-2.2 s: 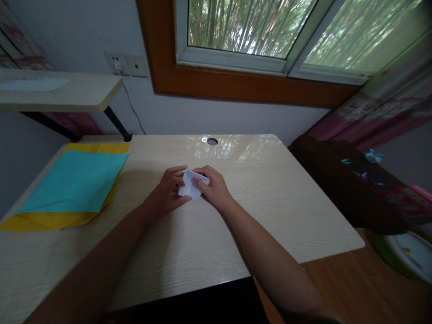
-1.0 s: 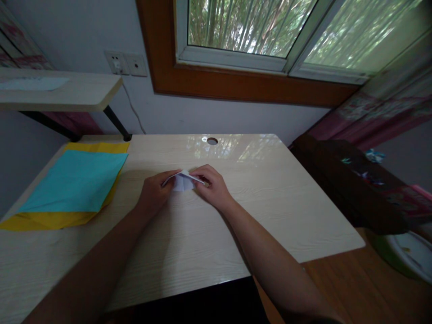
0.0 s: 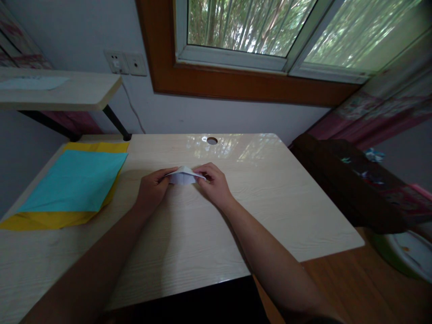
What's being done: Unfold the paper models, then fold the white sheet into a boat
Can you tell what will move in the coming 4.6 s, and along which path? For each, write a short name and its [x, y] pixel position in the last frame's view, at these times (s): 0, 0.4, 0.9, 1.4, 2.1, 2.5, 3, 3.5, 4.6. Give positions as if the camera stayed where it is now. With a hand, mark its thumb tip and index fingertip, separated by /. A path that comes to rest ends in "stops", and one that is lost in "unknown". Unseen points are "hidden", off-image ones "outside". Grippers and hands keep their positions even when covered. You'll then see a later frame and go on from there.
white folded paper boat: [184, 176] [183, 174] [183, 173] [182, 170] [183, 175] [183, 177] [182, 182] [182, 188] [187, 181]
left hand: [169, 177]/[177, 168] [169, 175]/[176, 167] [170, 174]/[176, 167] [175, 177]/[176, 164] [184, 188]/[177, 160] [181, 183]/[176, 160] [182, 185]/[182, 166] [182, 189]/[183, 172] [174, 187]/[184, 169]
right hand: [198, 177]/[193, 173] [199, 176]/[194, 171] [199, 175]/[195, 171] [199, 178]/[195, 168] [201, 180]/[191, 175] [194, 189]/[188, 174] [191, 191]/[185, 177] [191, 185]/[185, 175] [190, 183]/[190, 170]

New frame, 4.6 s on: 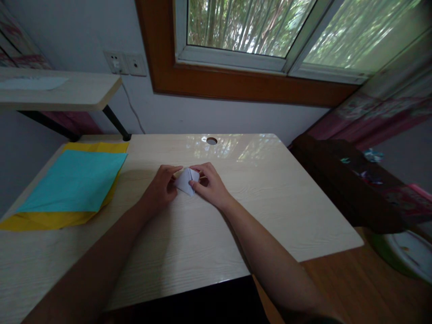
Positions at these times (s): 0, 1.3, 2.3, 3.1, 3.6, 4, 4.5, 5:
white folded paper boat: [186, 181] [186, 185] [185, 184] [185, 176] [186, 173] [186, 172] [185, 175] [183, 186]
left hand: [174, 188]/[184, 169] [182, 182]/[183, 173] [176, 179]/[177, 177] [168, 174]/[168, 168] [167, 172]/[167, 167] [167, 172]/[167, 167] [167, 173]/[169, 169] [178, 181]/[180, 173]
right hand: [190, 183]/[190, 170] [189, 189]/[186, 172] [194, 179]/[194, 183] [200, 173]/[200, 173] [203, 169]/[203, 167] [203, 168]/[204, 166] [202, 169]/[202, 166] [191, 183]/[183, 175]

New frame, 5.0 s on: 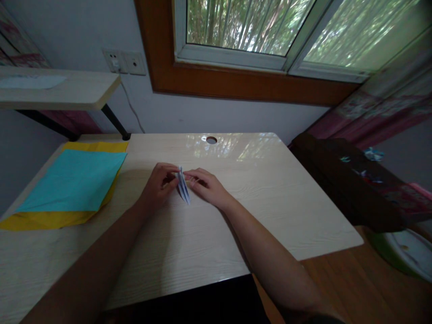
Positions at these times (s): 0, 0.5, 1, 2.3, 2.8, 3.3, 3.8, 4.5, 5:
white folded paper boat: [183, 185] [186, 184] [179, 180] [184, 181] [182, 184] [187, 190] [188, 196] [189, 193] [186, 187]
left hand: [177, 181]/[180, 173] [181, 181]/[180, 177] [172, 171]/[169, 169] [178, 180]/[182, 169] [179, 183]/[181, 169] [184, 193]/[181, 177] [183, 194]/[184, 179] [177, 186]/[185, 176] [175, 179]/[179, 170]
right hand: [190, 182]/[183, 174] [192, 182]/[182, 180] [191, 180]/[187, 176] [192, 184]/[188, 169] [193, 185]/[186, 173] [192, 188]/[183, 179] [192, 188]/[188, 182] [191, 189]/[190, 188] [190, 183]/[187, 183]

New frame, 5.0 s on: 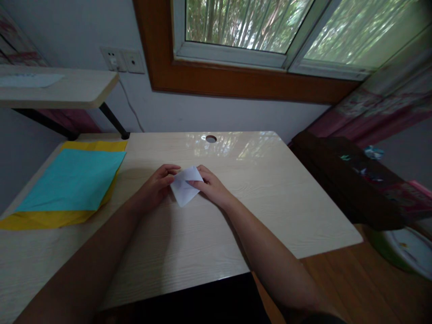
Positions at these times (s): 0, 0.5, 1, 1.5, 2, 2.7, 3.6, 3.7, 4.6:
white folded paper boat: [186, 186] [186, 185] [184, 181] [181, 170] [177, 177] [181, 177] [181, 174] [181, 174] [179, 169]
left hand: [174, 178]/[178, 169] [175, 178]/[179, 169] [175, 181]/[174, 167] [171, 171]/[168, 157] [171, 170]/[169, 160] [170, 172]/[171, 165] [163, 169]/[161, 168] [163, 170]/[160, 167] [166, 173]/[170, 167]
right hand: [189, 182]/[186, 182] [189, 181]/[186, 178] [192, 184]/[191, 167] [189, 183]/[187, 172] [188, 189]/[179, 183] [192, 180]/[191, 173] [200, 170]/[201, 176] [201, 169]/[201, 176] [204, 168]/[199, 168]

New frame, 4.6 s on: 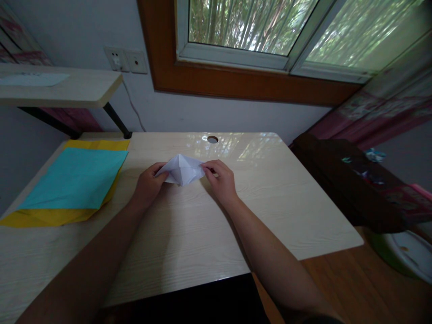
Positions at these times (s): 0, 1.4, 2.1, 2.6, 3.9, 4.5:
white folded paper boat: [181, 169] [186, 181] [182, 177] [180, 176] [183, 171] [188, 176]
left hand: [168, 173]/[171, 167] [178, 177]/[179, 177] [173, 176]/[177, 173] [173, 171]/[178, 165] [173, 167]/[177, 164] [186, 182]/[186, 170]
right hand: [206, 168]/[201, 168] [196, 175]/[191, 172] [192, 182]/[187, 170] [197, 189]/[185, 166] [192, 187]/[187, 164] [190, 182]/[190, 167]

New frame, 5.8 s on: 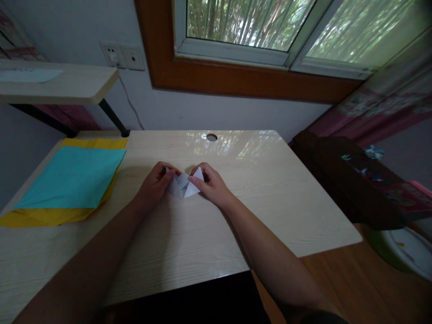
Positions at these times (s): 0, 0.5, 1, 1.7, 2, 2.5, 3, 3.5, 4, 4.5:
white folded paper boat: [184, 184] [184, 175] [182, 168] [182, 170] [181, 168] [180, 170] [180, 169] [184, 174] stops
left hand: [176, 171]/[175, 171] [165, 161]/[165, 161] [160, 159]/[160, 157] [180, 176]/[177, 164] [177, 173]/[173, 162] [172, 167]/[168, 165] [170, 166]/[166, 167] [176, 172]/[173, 176] [169, 166]/[166, 177] [184, 181]/[182, 184]
right hand: [190, 179]/[194, 177] [199, 168]/[199, 166] [202, 166]/[204, 162] [200, 168]/[201, 165] [201, 168]/[203, 165] [201, 166]/[206, 160] [196, 170]/[201, 159] [193, 174]/[194, 179] [196, 172]/[197, 173] [193, 173]/[195, 177]

